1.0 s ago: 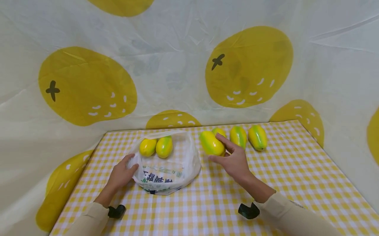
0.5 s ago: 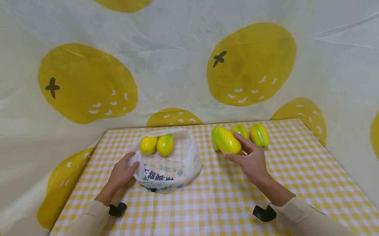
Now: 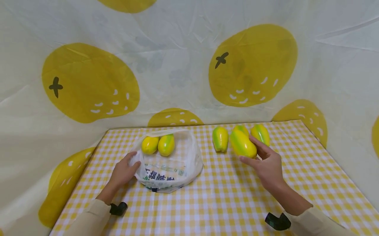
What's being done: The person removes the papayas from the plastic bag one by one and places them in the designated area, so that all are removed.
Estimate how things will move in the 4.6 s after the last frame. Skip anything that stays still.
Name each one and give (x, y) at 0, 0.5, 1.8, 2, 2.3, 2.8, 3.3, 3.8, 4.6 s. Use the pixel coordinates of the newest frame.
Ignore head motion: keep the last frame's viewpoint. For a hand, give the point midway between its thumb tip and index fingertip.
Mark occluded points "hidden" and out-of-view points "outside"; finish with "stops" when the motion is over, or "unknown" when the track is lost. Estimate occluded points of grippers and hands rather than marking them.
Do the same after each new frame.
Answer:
yellow-green papaya: (243, 144) (252, 148) (270, 154) (271, 155) (274, 155) (274, 158) (275, 161) stops
right hand: (249, 147) (258, 150) (276, 154) (278, 156) (281, 157) (281, 160) (281, 162) stops

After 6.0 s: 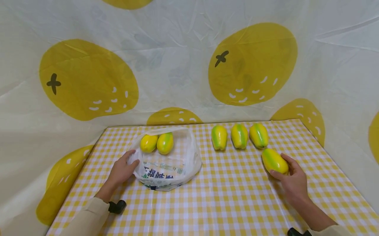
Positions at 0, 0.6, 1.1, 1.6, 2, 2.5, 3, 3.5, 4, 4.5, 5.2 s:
right hand: (281, 162) (282, 160) (285, 158) (287, 154) (276, 147) (256, 145) (239, 145) (225, 146) (210, 146) (196, 145) (185, 145)

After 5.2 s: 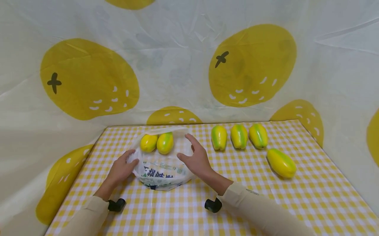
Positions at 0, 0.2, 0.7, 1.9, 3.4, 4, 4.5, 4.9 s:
yellow-green papaya: (165, 143) (165, 143) (165, 143) (163, 143) (169, 144) (176, 145) (184, 147) (192, 148)
right hand: (185, 144) (181, 144) (175, 142) (163, 139) (169, 145) (175, 147) (184, 148) (192, 151)

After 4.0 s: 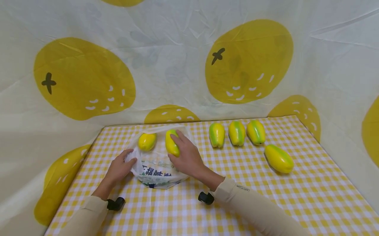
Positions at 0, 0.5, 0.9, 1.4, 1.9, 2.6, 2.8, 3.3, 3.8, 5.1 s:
yellow-green papaya: (174, 143) (182, 144) (189, 146) (199, 147) (210, 149) (219, 151) (223, 151) (230, 151) (235, 152) (243, 156)
right hand: (173, 145) (182, 146) (189, 149) (200, 150) (210, 151) (220, 151) (223, 151) (230, 152) (237, 153) (244, 156)

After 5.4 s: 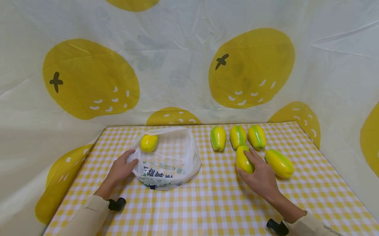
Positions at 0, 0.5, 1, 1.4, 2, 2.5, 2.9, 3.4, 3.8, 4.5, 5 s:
right hand: (246, 161) (247, 161) (248, 162) (248, 163) (250, 160) (250, 161) (250, 161) (248, 162) (245, 162) (241, 156) (229, 153)

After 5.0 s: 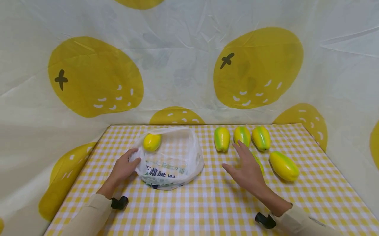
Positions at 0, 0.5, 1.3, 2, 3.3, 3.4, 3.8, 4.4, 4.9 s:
right hand: (233, 155) (221, 153) (202, 151) (186, 151) (167, 144) (166, 143) (161, 141) (157, 141) (151, 140)

